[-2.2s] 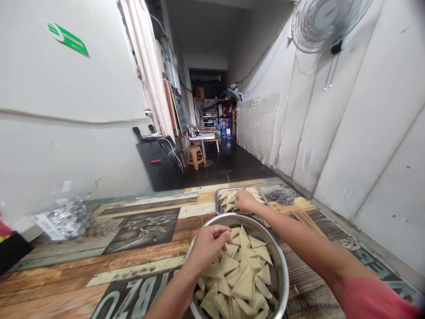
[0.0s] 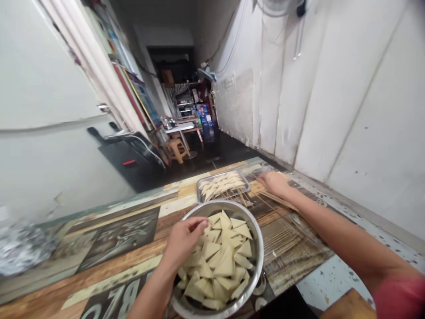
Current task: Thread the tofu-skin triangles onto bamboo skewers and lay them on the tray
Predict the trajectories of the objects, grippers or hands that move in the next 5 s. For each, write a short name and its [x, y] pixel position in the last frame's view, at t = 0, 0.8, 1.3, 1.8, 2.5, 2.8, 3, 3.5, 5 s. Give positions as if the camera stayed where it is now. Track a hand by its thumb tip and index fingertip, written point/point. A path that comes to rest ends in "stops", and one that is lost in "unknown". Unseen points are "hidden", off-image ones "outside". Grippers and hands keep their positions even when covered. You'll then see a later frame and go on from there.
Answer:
bamboo skewer: [260, 181] [227, 193] hidden hidden [208, 218] stops
left hand: [208, 222]/[210, 223] [233, 225]/[224, 217] [223, 227]/[224, 218] [215, 227]/[213, 226] [188, 202]/[190, 200] [187, 201]/[189, 199] [187, 201]/[188, 200] stops
right hand: [258, 181]/[260, 181] [231, 197]/[230, 197] unknown

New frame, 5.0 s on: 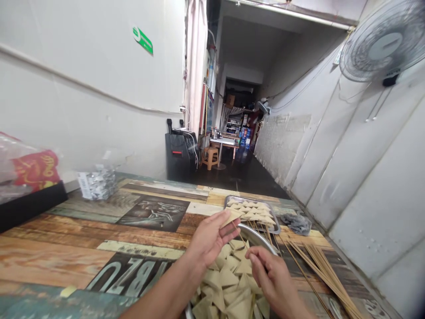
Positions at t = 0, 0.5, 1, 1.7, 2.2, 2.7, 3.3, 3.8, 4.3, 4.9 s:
bamboo skewer: [243, 241] [246, 240] [246, 241] [245, 236] [244, 239] [260, 214] [261, 212] [245, 249] stops
tofu-skin triangle: [233, 215] [236, 218] [238, 218] [244, 225] [237, 219] [259, 209] [261, 210] [239, 239] stops
tofu-skin triangle: hidden hidden hidden hidden hidden hidden [253, 267] [218, 213] [213, 210] [213, 209]
left hand: [231, 214]/[229, 213] [234, 216]/[234, 214] [236, 218]/[235, 216] [241, 222]/[242, 220] [231, 216]/[232, 215] [251, 316]/[261, 293] [256, 278]/[254, 269] [216, 209]/[216, 207] [210, 208]/[209, 206] [210, 208]/[208, 205]
right hand: [251, 257]/[247, 263] [254, 260]/[249, 263] [253, 257]/[248, 260] [250, 250]/[246, 253] [255, 253]/[248, 260] [272, 238]/[263, 241] [272, 238]/[265, 243] [262, 273]/[250, 267] [260, 274]/[247, 265] [259, 275]/[247, 265]

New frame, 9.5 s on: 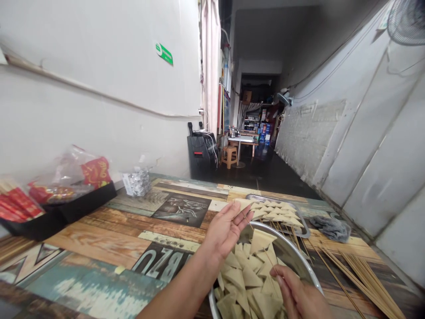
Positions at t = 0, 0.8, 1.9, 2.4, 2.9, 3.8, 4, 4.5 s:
bamboo skewer: [266, 253] [264, 249] [281, 217] [285, 221] [288, 225] [256, 244] stops
tofu-skin triangle: [260, 240] [261, 239] [283, 218] hidden hidden [254, 238] stops
tofu-skin triangle: [242, 206] [251, 214] [277, 206] [275, 210] [282, 207] [243, 227] stops
left hand: [239, 204]/[236, 204] [247, 211]/[244, 210] [271, 318]/[283, 299] unknown
right hand: [281, 281]/[270, 277] [279, 275]/[269, 276] [293, 245]/[285, 245] [285, 262]/[282, 259] [295, 254]/[287, 251] [281, 272]/[269, 265] stops

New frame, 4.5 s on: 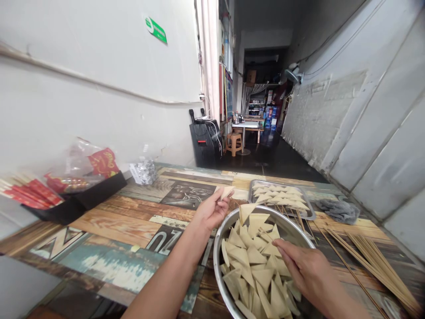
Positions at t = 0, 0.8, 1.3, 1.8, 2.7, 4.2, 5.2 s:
bamboo skewer: [259, 226] [259, 226] [260, 227] [262, 226] [263, 229] [278, 199] hidden
tofu-skin triangle: [257, 222] [257, 221] [257, 222] [258, 220] [259, 221] [276, 198] hidden
tofu-skin triangle: [246, 212] [245, 212] [246, 212] [247, 210] [248, 210] [270, 193] hidden
tofu-skin triangle: [226, 192] [226, 192] [228, 193] [232, 192] [239, 199] [263, 189] hidden
left hand: [223, 189]/[227, 187] [223, 189]/[227, 187] [225, 190]/[229, 189] [230, 190]/[233, 191] [237, 194]/[240, 196] [259, 225]/[263, 222] [260, 232]/[263, 232]
right hand: [284, 252]/[272, 246] [284, 253]/[271, 246] [284, 252]/[272, 246] [282, 252]/[271, 246] [282, 252]/[272, 251] [280, 204]/[284, 204] [373, 259]/[382, 261]

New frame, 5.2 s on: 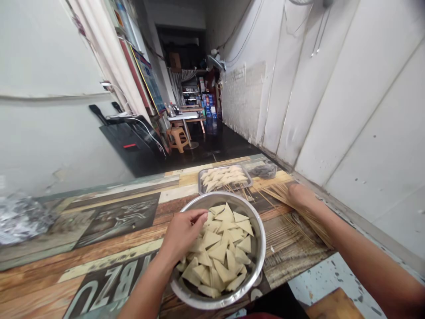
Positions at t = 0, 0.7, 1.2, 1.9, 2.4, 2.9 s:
bamboo skewer: hidden [242, 177] [239, 187] [239, 184] [234, 197] [221, 211]
tofu-skin triangle: hidden hidden hidden [225, 206] [201, 195] [198, 193]
left hand: [207, 215]/[211, 214] [230, 236]/[236, 226] [228, 236]/[227, 240] [227, 207]/[227, 210] [205, 197]/[200, 184] [195, 193]/[197, 191]
right hand: [285, 193]/[289, 192] [250, 183]/[244, 182] [246, 193]/[240, 193] [246, 193]/[239, 193] [241, 203]/[233, 206] [231, 219]/[227, 224]

